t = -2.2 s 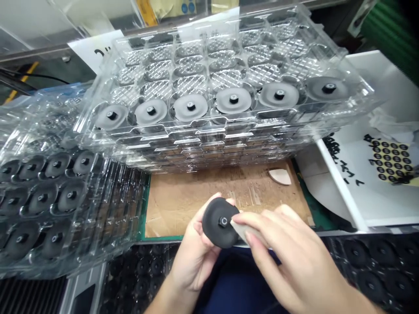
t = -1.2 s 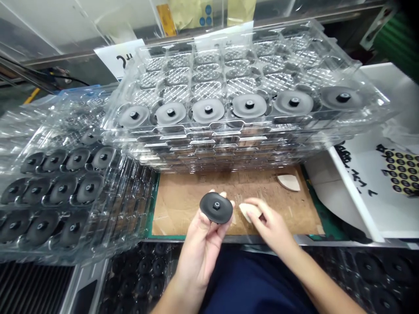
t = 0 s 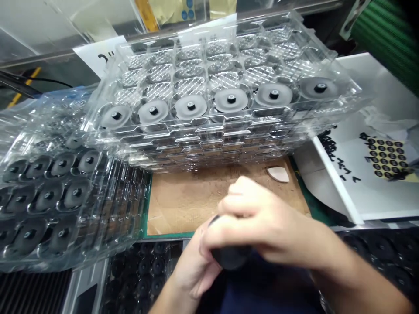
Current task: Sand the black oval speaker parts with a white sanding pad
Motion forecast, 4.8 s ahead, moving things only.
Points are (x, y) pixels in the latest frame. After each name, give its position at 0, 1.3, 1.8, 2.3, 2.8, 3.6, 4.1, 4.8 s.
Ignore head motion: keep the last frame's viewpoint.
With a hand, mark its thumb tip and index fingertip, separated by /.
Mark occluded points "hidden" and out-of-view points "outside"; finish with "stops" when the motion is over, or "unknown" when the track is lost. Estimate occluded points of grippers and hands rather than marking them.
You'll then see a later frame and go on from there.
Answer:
black oval speaker part: (229, 247) (232, 235) (231, 218) (225, 213) (224, 235) (224, 237) (225, 254) (218, 214)
white triangular sanding pad: hidden (219, 203) (245, 201) (212, 231) (213, 206) (229, 218) (199, 243) (207, 223)
left hand: (220, 239)/(235, 217) (220, 249)/(229, 207) (221, 221)/(228, 198) (219, 235)/(222, 200) (211, 241)/(228, 211) (217, 243)/(231, 219) (215, 242)/(227, 203) (211, 222)/(210, 198)
right hand: (225, 221)/(208, 233) (236, 206)/(217, 203) (247, 201)/(240, 195) (234, 230)/(215, 223) (229, 210)/(211, 221) (230, 220)/(213, 226) (237, 249)/(208, 250) (232, 228)/(213, 221)

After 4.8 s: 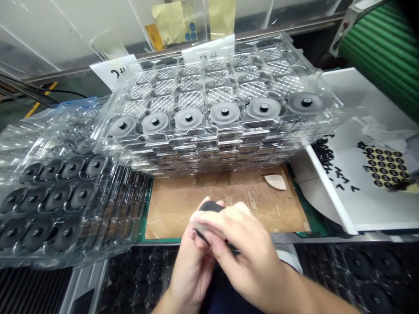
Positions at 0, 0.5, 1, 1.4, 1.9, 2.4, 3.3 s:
black oval speaker part: (211, 218) (212, 229) (213, 245) (207, 235) (219, 229) (240, 237) (276, 220)
white triangular sanding pad: (198, 225) (233, 226) (184, 242) (226, 205) stops
left hand: (203, 225)/(205, 203) (201, 242)/(209, 206) (206, 240)/(226, 229) (184, 226)/(221, 220) (229, 249)/(189, 211) (232, 236)/(236, 251) (270, 222)/(261, 195)
right hand: (218, 230)/(202, 222) (236, 227)/(221, 223) (209, 240)/(187, 244) (230, 203)/(225, 196) (245, 232)/(236, 216) (256, 242)/(251, 248) (277, 228)/(268, 218)

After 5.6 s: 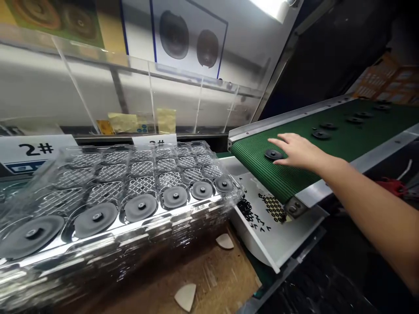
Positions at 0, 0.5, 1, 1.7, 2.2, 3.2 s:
black oval speaker part: (274, 155) (254, 228) (223, 311) outside outside outside
right hand: (274, 162)/(269, 143) (258, 229)/(242, 193) outside/(235, 264) outside/(219, 285) outside/(214, 287) outside

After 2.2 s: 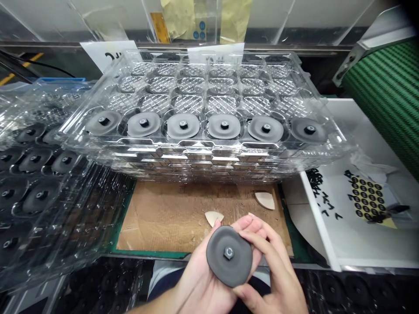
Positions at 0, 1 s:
black oval speaker part: (229, 256) (217, 288)
left hand: (224, 222)/(248, 217) (223, 264)/(228, 257)
right hand: (236, 294)/(241, 234) outside/(210, 263)

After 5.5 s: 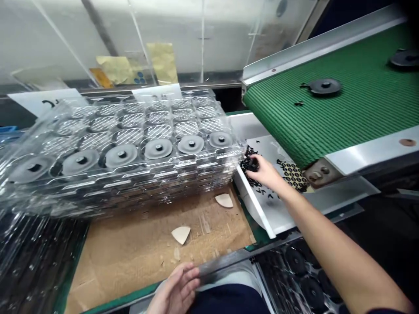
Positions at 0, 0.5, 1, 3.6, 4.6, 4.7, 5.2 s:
black oval speaker part: (251, 165) (173, 292) (101, 311) (134, 295) (128, 284) (139, 279) (134, 270)
white triangular sanding pad: (181, 235) (181, 235) (177, 239) hidden (131, 300) (147, 277) (183, 241)
left hand: (188, 269)/(191, 266) (157, 292)/(191, 248) outside/(118, 274) (110, 305)/(152, 249) (120, 297)/(140, 252) (128, 291)/(145, 249) (111, 281)/(141, 248)
right hand: (245, 166)/(246, 159) outside/(153, 252) (184, 238)/(184, 230) (128, 271)/(110, 283) (137, 296)/(119, 304) (158, 274)/(142, 276) (185, 240)/(181, 230)

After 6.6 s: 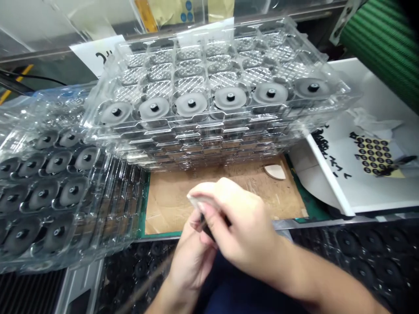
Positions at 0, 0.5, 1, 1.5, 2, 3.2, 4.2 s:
black oval speaker part: (208, 224) (210, 208) (206, 204) (206, 197) (208, 206) (219, 214) hidden
white triangular sanding pad: (196, 203) (226, 220) (216, 222) (237, 200) (217, 224) (222, 199) hidden
left hand: (214, 225)/(211, 196) (216, 219)/(202, 188) (201, 207)/(197, 186) (198, 202)/(198, 184) (209, 210)/(199, 188) (207, 208)/(207, 187) unknown
right hand: (213, 217)/(195, 213) (231, 220)/(217, 220) (225, 210)/(211, 210) (234, 201)/(227, 197) (227, 222)/(211, 220) (235, 205)/(222, 197) (222, 206)/(205, 222)

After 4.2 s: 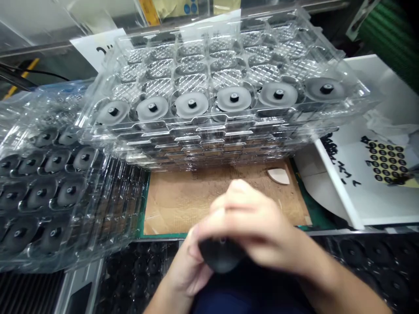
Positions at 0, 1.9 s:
right hand: (220, 223)/(200, 238) (227, 235)/(222, 226)

